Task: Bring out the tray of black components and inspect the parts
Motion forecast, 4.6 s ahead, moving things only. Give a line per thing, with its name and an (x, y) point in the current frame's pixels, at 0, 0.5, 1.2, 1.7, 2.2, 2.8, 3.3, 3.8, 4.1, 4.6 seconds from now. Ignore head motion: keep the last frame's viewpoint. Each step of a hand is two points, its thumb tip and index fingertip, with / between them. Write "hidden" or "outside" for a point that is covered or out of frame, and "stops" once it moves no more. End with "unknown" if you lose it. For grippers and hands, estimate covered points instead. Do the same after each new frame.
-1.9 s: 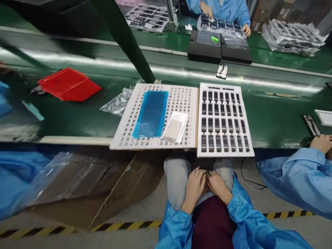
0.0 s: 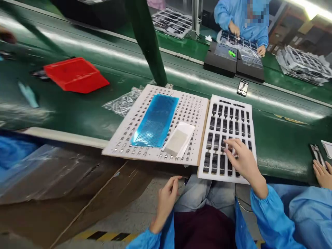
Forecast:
black plastic component: (225, 102) (225, 102) (225, 102) hidden hidden hidden (229, 107) (225, 128) (230, 131) (225, 139)
left hand: (177, 179)/(181, 178) (212, 153)/(218, 145) (214, 144)/(216, 143) (224, 112)/(222, 102) (222, 113)/(223, 108) (225, 114)/(222, 107) (224, 112)/(226, 108) (206, 132)/(211, 125) (154, 135)/(145, 126) (224, 141)/(222, 133)
right hand: (227, 148)/(223, 142) (218, 148)/(218, 139) (222, 152)/(217, 142) (227, 102)/(222, 104) (227, 105)/(224, 105) (227, 104)/(226, 104) (231, 106)/(229, 108) (224, 126)/(223, 126) (228, 131)/(230, 129) (231, 134)/(219, 136)

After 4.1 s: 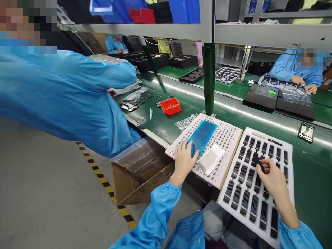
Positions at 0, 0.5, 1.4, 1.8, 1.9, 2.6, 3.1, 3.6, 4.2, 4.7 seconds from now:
black plastic component: (261, 166) (251, 171) (243, 172) (245, 174) (244, 176) (241, 179) (243, 177) (243, 193) (244, 190) (244, 191)
left hand: (195, 150)/(192, 142) (250, 173)/(250, 165) (242, 173)/(243, 165) (242, 179)/(245, 166) (242, 180)/(242, 165) (239, 181)/(240, 173) (245, 177)/(244, 167) (250, 193)/(256, 196) (246, 182)/(253, 191) (245, 180)/(248, 196)
right hand: (259, 165)/(262, 164) (257, 168)/(246, 166) (251, 182)/(250, 173) (250, 179)/(253, 172) (249, 180)/(252, 173) (250, 184)/(248, 176) (243, 188)/(248, 185) (252, 192)/(250, 184) (252, 192)/(256, 188) (251, 193)/(257, 190)

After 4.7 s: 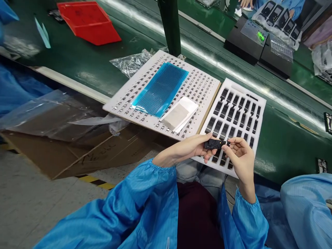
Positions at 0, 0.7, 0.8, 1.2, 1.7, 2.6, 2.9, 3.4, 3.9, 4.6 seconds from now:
black plastic component: (215, 145) (218, 143) (218, 143) (217, 146) (220, 140) (220, 160) (228, 152) (226, 152) (226, 153) (251, 148)
left hand: (217, 134)/(219, 149) (217, 133)/(222, 148) (218, 132)/(223, 148) (218, 127)/(223, 146) (227, 142)/(222, 142) (231, 149)/(215, 174) (227, 143)/(226, 140) (226, 154)/(233, 150) (223, 155)/(235, 150) (219, 150)/(235, 139)
right hand: (223, 145)/(228, 143) (225, 147)/(229, 145) (225, 147)/(228, 144) (220, 150)/(222, 146) (223, 145)/(226, 143) (223, 165)/(226, 154) (229, 158)/(232, 151) (227, 159)/(237, 148) (228, 159)/(235, 149) (254, 152)/(253, 149)

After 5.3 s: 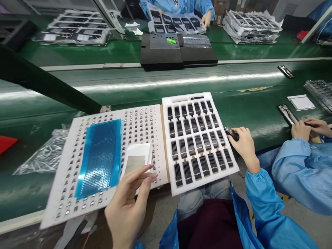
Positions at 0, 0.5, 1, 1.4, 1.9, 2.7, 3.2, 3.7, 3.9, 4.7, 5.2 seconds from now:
white sheet with grey patch: (136, 162) (136, 162) (136, 162) (137, 166) (115, 162) (121, 188) (168, 161) (168, 151) (168, 147) (164, 151) (164, 159)
clear plastic bag: (44, 155) (44, 155) (44, 155) (44, 155) (44, 155) (44, 155) (43, 144) (81, 166) (130, 166) (131, 171) (123, 176)
left hand: (148, 177)/(150, 168) (74, 191)/(85, 179) (65, 186)/(60, 189) (76, 180)/(70, 179) (112, 167)/(115, 149) (76, 201)/(99, 193) (0, 150)/(4, 153) (28, 185)/(51, 174) (102, 168)/(90, 150) (155, 168)/(134, 147) (158, 178)/(141, 148)
right hand: (231, 136)/(232, 132) (235, 134)/(236, 126) (156, 165)/(155, 153) (144, 152)/(150, 141) (113, 162)/(138, 147) (136, 177)/(155, 164) (172, 162)/(184, 152) unknown

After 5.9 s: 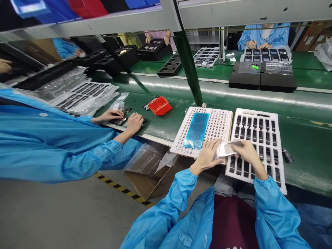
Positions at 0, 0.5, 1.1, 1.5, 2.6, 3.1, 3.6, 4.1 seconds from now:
white sheet with grey patch: (230, 148) (230, 149) (229, 149) (228, 148) (224, 146) (226, 148) (222, 150) (214, 147)
clear plastic bag: (202, 146) (202, 147) (200, 145) (195, 139) (195, 136) (198, 138) (205, 141) (201, 137)
left hand: (224, 162)/(221, 139) (228, 160)/(226, 140) (227, 152)/(228, 138) (218, 153)/(224, 147) (208, 141)/(210, 137) (214, 146)/(212, 139) (220, 150)/(220, 147) (222, 152)/(223, 152)
right hand: (232, 146)/(232, 146) (229, 147)/(228, 148) (224, 149)/(222, 149) (225, 147)/(224, 145) (229, 147)/(228, 143) (230, 150)/(229, 146) (227, 152)/(228, 148) (225, 155)/(226, 152)

